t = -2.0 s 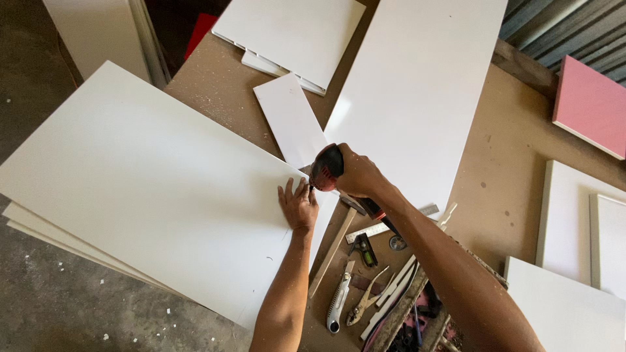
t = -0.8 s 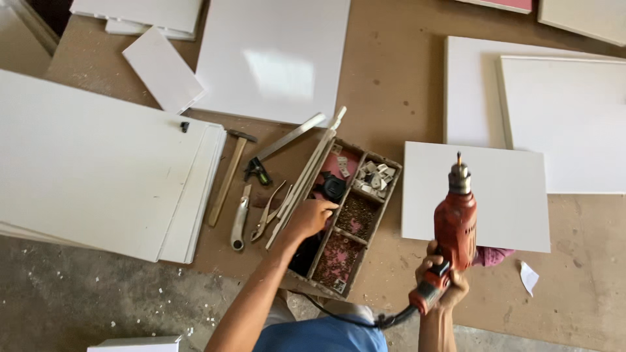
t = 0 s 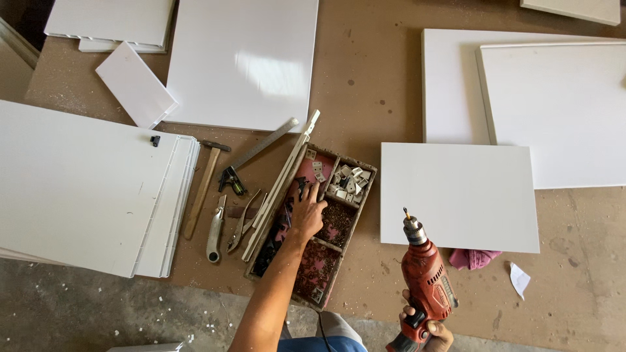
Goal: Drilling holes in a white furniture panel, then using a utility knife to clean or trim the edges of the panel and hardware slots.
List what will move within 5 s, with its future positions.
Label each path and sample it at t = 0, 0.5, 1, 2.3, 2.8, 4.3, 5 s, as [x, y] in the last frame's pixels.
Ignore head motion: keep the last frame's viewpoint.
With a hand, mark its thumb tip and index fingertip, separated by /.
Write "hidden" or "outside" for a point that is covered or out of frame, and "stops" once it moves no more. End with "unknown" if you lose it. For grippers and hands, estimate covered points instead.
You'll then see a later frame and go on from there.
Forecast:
red electric drill: [427, 283] [430, 278] [408, 249] [337, 236] [359, 230] hidden [321, 221]
silver utility knife: [215, 230] [215, 230] [215, 230] [215, 230] [215, 230] [208, 233] [156, 298]
left hand: [318, 220]/[324, 214] [320, 221]/[321, 221] [327, 222]/[329, 223] [232, 212]/[234, 207] [286, 192]/[296, 189] [204, 254]/[222, 249] [49, 325]/[53, 297]
right hand: [431, 326]/[420, 290] [435, 322]/[422, 290] [413, 301]/[397, 267] [335, 291]/[328, 259] [363, 273]/[348, 246] unknown

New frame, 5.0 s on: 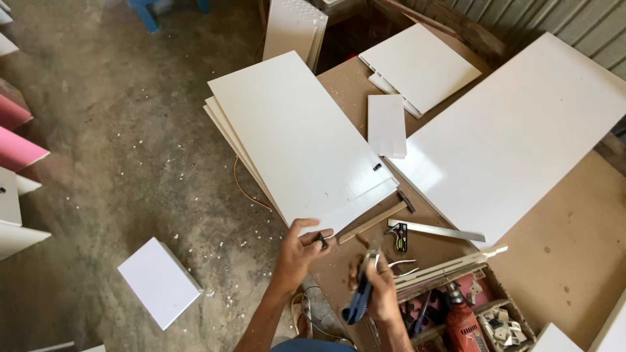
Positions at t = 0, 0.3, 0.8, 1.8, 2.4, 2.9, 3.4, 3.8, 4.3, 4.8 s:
silver utility knife: [363, 286] [370, 301] [401, 333] [432, 332] [448, 329] [444, 305] [444, 296] [463, 320] [461, 319] [461, 326]
small black plastic fitting: [322, 240] [349, 254] [376, 281] [420, 297] [433, 301] [442, 297] [441, 280] [432, 265] [434, 270] [425, 282]
left hand: [324, 248]/[322, 229] [348, 264]/[349, 254] [380, 292]/[377, 283] [420, 307]/[419, 294] [435, 314]/[430, 299] [448, 312]/[442, 298] [443, 296]/[439, 281] [433, 278]/[426, 264] [434, 284]/[429, 268] [427, 296]/[424, 280]
right hand: [370, 264]/[358, 242] [381, 284]/[355, 262] [400, 315]/[383, 281] [431, 338]/[416, 286] [445, 339]/[429, 293] [447, 316]/[425, 289] [453, 281]/[435, 282] [476, 294]/[451, 262] [480, 290]/[451, 260] [478, 298]/[440, 265]

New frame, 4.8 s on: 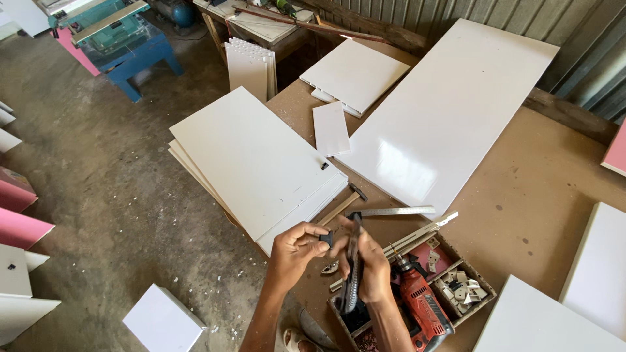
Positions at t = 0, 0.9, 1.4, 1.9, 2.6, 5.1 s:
silver utility knife: [353, 266] [342, 276] [332, 251] [333, 251] [329, 235] [314, 250]
small black plastic fitting: [327, 239] [327, 231] [327, 232] [325, 236] [321, 222] [299, 188]
left hand: [328, 250]/[328, 238] [326, 239]/[330, 230] [323, 240]/[330, 230] [324, 244]/[328, 233] [321, 231]/[325, 221] [300, 189]/[296, 191]
right hand: [363, 239]/[339, 222] [343, 251]/[332, 222] [334, 259]/[331, 228] [335, 257]/[327, 233] [331, 242]/[321, 227] unknown

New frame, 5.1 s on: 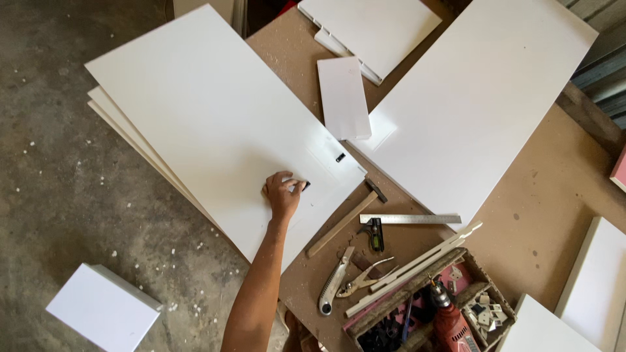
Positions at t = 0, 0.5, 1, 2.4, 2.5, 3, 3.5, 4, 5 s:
red electric drill: [454, 328] [457, 301] [461, 263] [337, 172] [336, 172] [326, 171] stops

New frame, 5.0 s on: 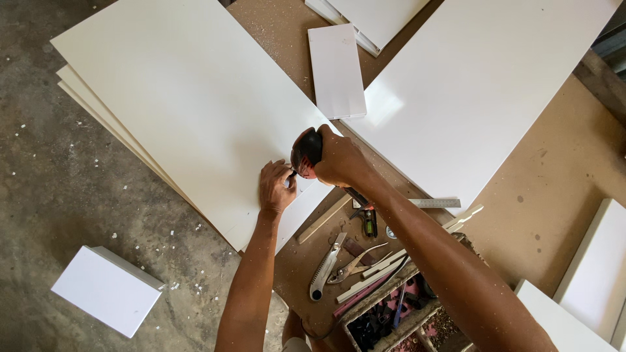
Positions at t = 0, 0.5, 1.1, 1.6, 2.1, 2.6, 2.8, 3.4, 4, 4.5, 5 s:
red electric drill: [310, 155] [309, 157] [308, 155] [309, 157] [309, 153] [459, 242] [456, 260] [447, 304] [447, 304] [447, 304] hidden
combination square with black head: [416, 203] [416, 203] [416, 203] [416, 203] [416, 203] [416, 203] [416, 203] [414, 222] [377, 227] [313, 204] [305, 134]
left hand: [295, 178]/[295, 177] [295, 178]/[295, 177] [295, 177]/[295, 177] [294, 177]/[294, 177] [293, 179]/[294, 180] [300, 185]/[298, 166] [298, 202]/[288, 179] [384, 230]/[377, 213] [363, 252]/[370, 261] [328, 209]/[347, 231] [269, 201]/[266, 180]
right hand: [329, 180]/[320, 146] [327, 181]/[319, 147] [329, 182]/[318, 148] [331, 187]/[318, 150] [324, 176]/[315, 136] [471, 283]/[461, 262] unknown

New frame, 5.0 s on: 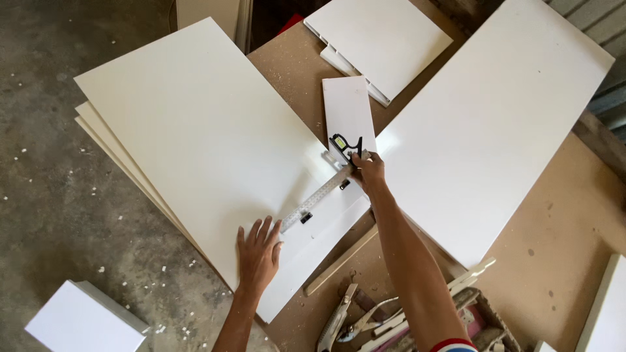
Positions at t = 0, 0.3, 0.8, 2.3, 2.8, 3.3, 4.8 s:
combination square with black head: [327, 186] [325, 191] [325, 194] [330, 191] [330, 189] [333, 190] [335, 209]
left hand: [280, 248]/[279, 226] [282, 247]/[281, 225] [283, 245]/[281, 224] [308, 230]/[297, 218] [307, 229]/[298, 217] [310, 229]/[300, 215] [322, 270]/[326, 251]
right hand: [351, 158]/[356, 158] [353, 167]/[355, 160] [350, 168]/[355, 153] [351, 171]/[356, 155] [351, 170]/[356, 154] [352, 170]/[357, 153] outside

